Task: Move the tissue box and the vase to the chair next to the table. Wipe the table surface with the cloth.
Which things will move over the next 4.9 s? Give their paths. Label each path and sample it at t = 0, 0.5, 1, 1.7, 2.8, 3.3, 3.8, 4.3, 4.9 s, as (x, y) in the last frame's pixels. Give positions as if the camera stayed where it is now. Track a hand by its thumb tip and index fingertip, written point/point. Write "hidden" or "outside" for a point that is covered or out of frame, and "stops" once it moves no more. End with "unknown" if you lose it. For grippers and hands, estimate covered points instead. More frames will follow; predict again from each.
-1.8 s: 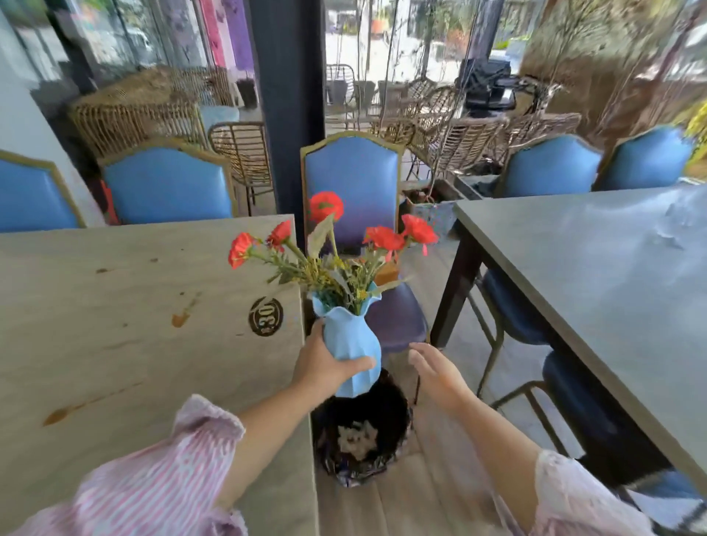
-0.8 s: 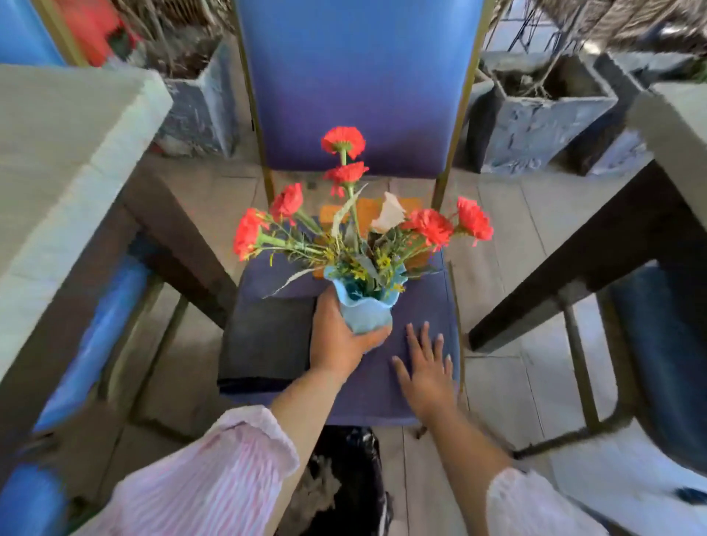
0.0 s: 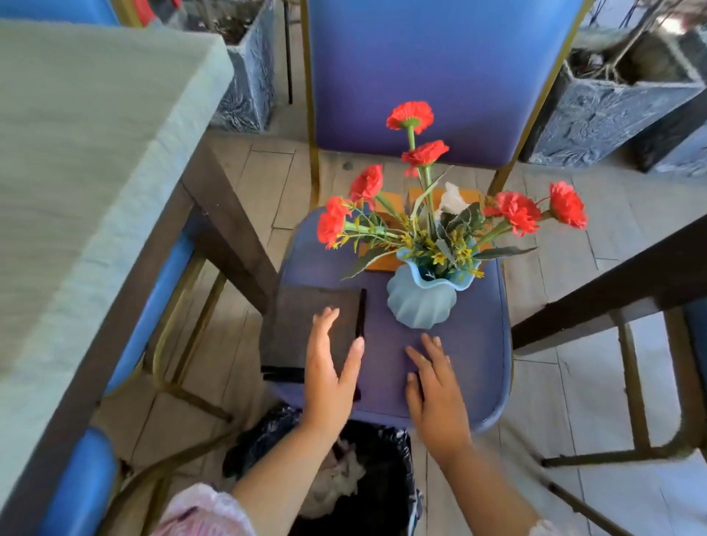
folded dark gray cloth: (303, 330) (329, 319) (280, 391) outside outside outside outside outside outside
left hand: (366, 338)/(339, 307) (257, 403)/(243, 381) outside unknown
right hand: (410, 369)/(408, 346) (290, 356)/(281, 328) (190, 430)/(186, 457) unknown

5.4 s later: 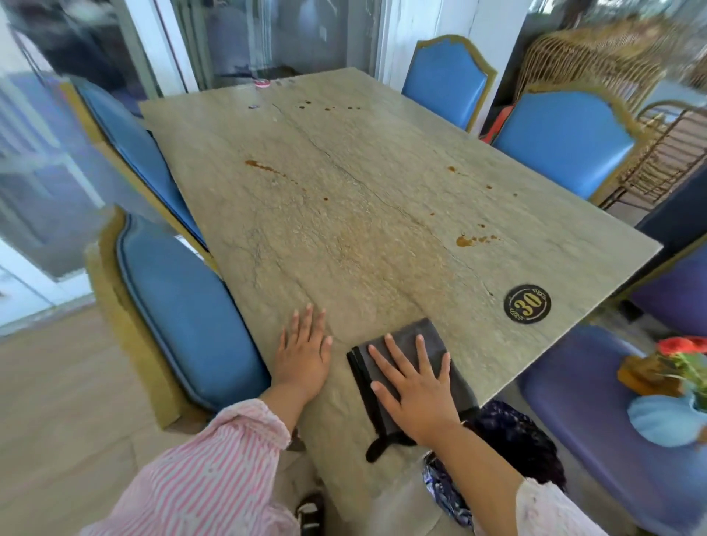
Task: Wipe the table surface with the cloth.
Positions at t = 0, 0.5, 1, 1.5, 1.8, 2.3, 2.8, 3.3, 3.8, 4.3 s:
folded dark gray cloth: (411, 381) (348, 340) (283, 241) (287, 195) (280, 203) (298, 196) (329, 196) (357, 196) (237, 203) (231, 193)
left hand: (327, 335)/(320, 305) (281, 293)/(282, 279) (237, 215)/(250, 205) (229, 193)/(240, 173) (235, 180)/(241, 159) (235, 179)/(246, 166) (235, 179)/(253, 171) (235, 178)/(252, 168) (212, 158)/(217, 147) (250, 192)/(258, 177)
right hand: (375, 378)/(373, 340) (313, 339)/(314, 305) (251, 233)/(264, 214) (264, 186)/(275, 172) (260, 194)/(273, 179) (280, 184)/(299, 174) (312, 179)/(333, 172) (339, 181)/(366, 176) (217, 192)/(233, 182) (301, 188)/(315, 180)

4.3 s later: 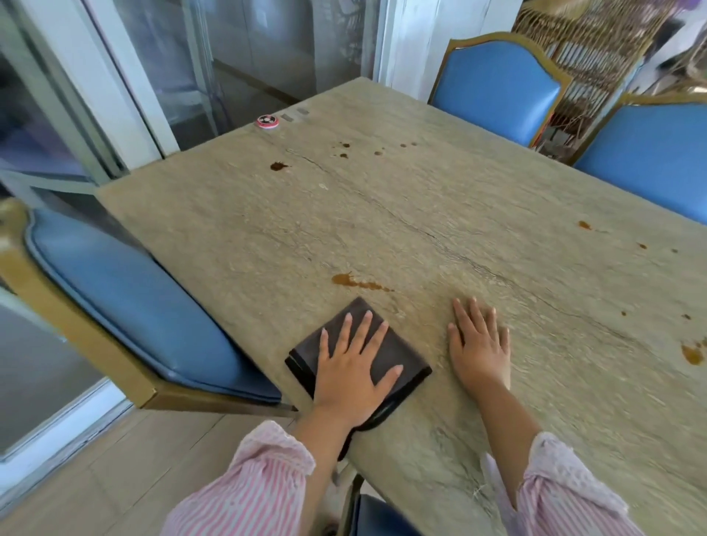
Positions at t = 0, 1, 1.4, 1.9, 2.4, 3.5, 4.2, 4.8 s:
folded dark gray cloth: (358, 362) (327, 312) (312, 271) (342, 280) (383, 262) (407, 324) (304, 337) (224, 246)
left hand: (401, 362)/(384, 318) (367, 314)/(351, 274) (347, 260)/(326, 235) (376, 279)/(367, 249) (415, 262)/(405, 234) (441, 338)/(443, 301) (298, 259)/(297, 254) (175, 204)/(189, 182)
right hand: (453, 322)/(457, 297) (440, 299)/(450, 279) (438, 298)/(450, 278) (485, 314)/(492, 295) (488, 312)/(494, 295) (498, 310)/(519, 292) (307, 322)/(312, 299) (198, 244)/(211, 214)

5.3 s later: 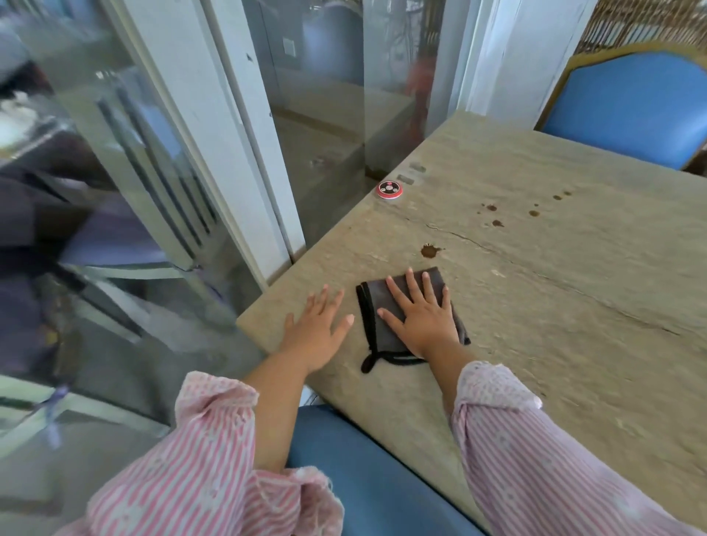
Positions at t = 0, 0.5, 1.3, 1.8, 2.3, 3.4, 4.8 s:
folded dark gray cloth: (412, 315) (402, 360) (389, 346) (507, 327) (449, 311) (426, 287) (375, 244)
left hand: (351, 314)/(343, 284) (309, 304)/(309, 274) (298, 310)/(309, 278) (369, 272)/(364, 245) (363, 272)/(360, 248) (355, 268)/(356, 241) (320, 265)/(323, 246)
right hand: (382, 308)/(389, 275) (373, 377)/(361, 337) (360, 358)/(351, 318) (476, 316)/(489, 283) (422, 298)/(430, 270) (402, 278)/(407, 252) (347, 233)/(352, 215)

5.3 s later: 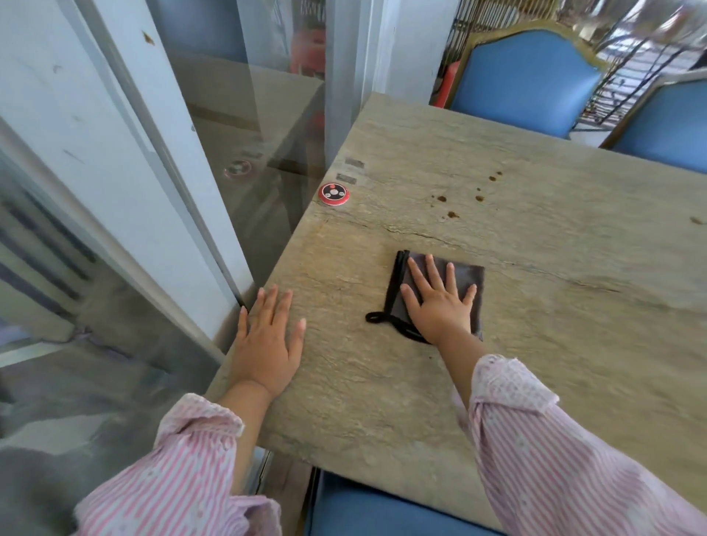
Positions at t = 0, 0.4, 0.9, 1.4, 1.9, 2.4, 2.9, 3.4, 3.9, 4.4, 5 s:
folded dark gray cloth: (435, 297) (485, 369) (638, 358) (566, 314) (543, 292) (490, 240) (466, 220) (449, 206) (439, 204) (521, 245) (545, 231)
left hand: (302, 322)/(288, 288) (359, 325)/(336, 304) (560, 345)/(532, 299) (532, 339)/(489, 302) (532, 336)/(489, 301) (459, 274)/(413, 246) (455, 271)/(412, 244) (454, 270)/(408, 246) (455, 271)/(409, 247) (461, 273)/(414, 248) (498, 256)/(473, 231)
right hand: (402, 286)/(409, 259) (452, 367)/(453, 321) (605, 344)/(611, 310) (537, 311)/(532, 277) (517, 288)/(510, 258) (464, 235)/(462, 214) (441, 217)/(439, 197) (425, 203)/(423, 184) (416, 200)/(411, 183) (498, 242)/(491, 219) (521, 225)/(516, 205)

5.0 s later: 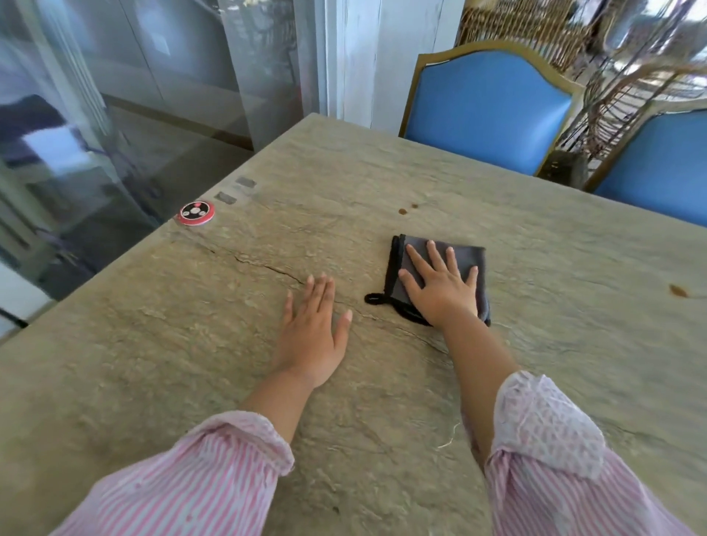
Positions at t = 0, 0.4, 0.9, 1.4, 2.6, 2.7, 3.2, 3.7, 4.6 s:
folded dark gray cloth: (437, 281) (440, 237) (445, 249) (403, 224) (497, 274) (486, 266) (433, 346) (368, 278) (383, 468)
left hand: (347, 306)/(330, 271) (346, 310)/(327, 269) (345, 310)/(324, 268) (344, 309)/(322, 271) (347, 306)/(322, 275) (346, 308)/(321, 275) (325, 304)/(310, 262) (203, 309)/(193, 274) (238, 349)/(226, 301)
right hand: (402, 269)/(410, 244) (408, 225)/(420, 207) (413, 238)/(423, 219) (375, 218)/(377, 198) (466, 260)/(474, 239) (453, 251)/(464, 232) (394, 329)/(407, 297) (333, 259)/(358, 241) (338, 442)/(358, 391)

